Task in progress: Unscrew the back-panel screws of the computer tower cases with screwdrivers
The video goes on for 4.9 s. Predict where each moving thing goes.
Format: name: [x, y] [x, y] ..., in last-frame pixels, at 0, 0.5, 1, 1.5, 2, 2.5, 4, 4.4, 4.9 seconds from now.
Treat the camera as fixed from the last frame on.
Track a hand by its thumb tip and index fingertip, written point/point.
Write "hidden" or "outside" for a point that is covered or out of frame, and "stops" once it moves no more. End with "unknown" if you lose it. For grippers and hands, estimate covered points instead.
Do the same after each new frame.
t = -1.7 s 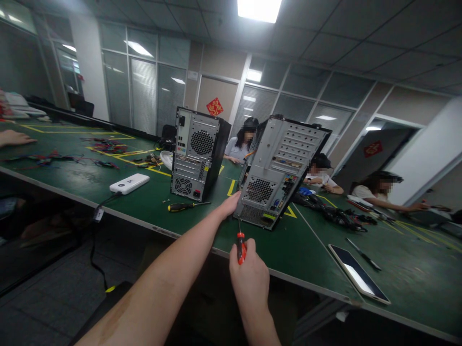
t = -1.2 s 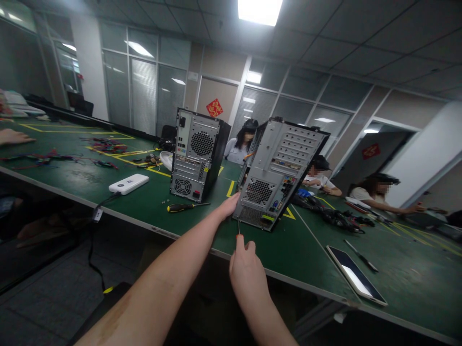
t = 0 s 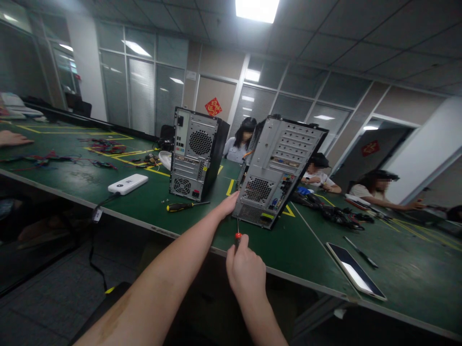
red and black screwdriver: [238, 237] [239, 238] [250, 242] [308, 261] [301, 250] [307, 256] [289, 272] [289, 273] [295, 276]
left hand: [241, 192]/[247, 191] [241, 192]/[247, 191] [241, 192]/[247, 191] [241, 192]/[246, 191] [241, 192]/[247, 192] [238, 191]/[242, 190] [246, 233]/[248, 230] [246, 234]/[249, 232] [248, 241]/[252, 241]
right hand: [236, 246]/[238, 244] [237, 246]/[238, 245] [251, 251]/[250, 250] [307, 268]/[309, 265] [300, 255]/[301, 252] [308, 261]/[309, 258] [294, 283]/[285, 266] [293, 285]/[286, 265] [300, 286]/[293, 267]

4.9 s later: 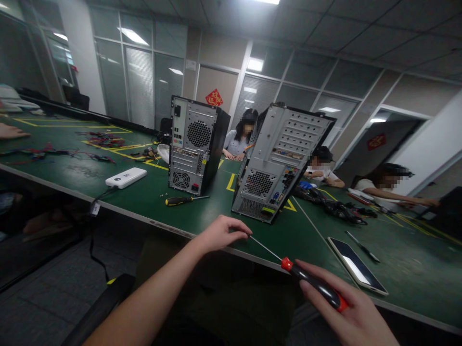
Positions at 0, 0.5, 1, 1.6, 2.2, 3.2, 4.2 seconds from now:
red and black screwdriver: [295, 270] [295, 264] [290, 249] [275, 250] [275, 249] stops
left hand: [248, 236]/[252, 235] [247, 233]/[251, 217] [245, 226]/[245, 223] [245, 226]/[244, 225] [244, 226]/[245, 226] [244, 226]/[244, 226] [236, 181]/[243, 183]
right hand: [300, 280]/[293, 261] [302, 273]/[297, 258] [290, 256]/[293, 255] [275, 258]/[279, 255] [275, 257]/[277, 253] [274, 256]/[278, 253] [272, 255]/[275, 249]

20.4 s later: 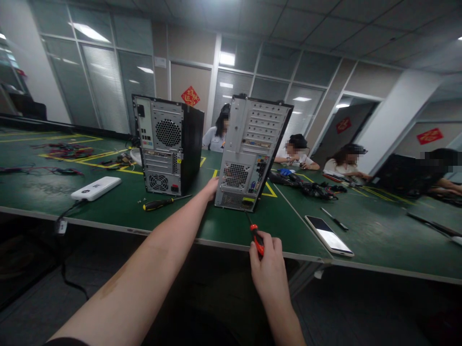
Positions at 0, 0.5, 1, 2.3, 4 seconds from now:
left hand: [229, 176]/[228, 177] [228, 177]/[227, 178] [227, 177]/[228, 178] [228, 178]/[228, 178] [220, 179]/[225, 178]
right hand: [256, 242]/[254, 234] [253, 241]/[255, 243] stops

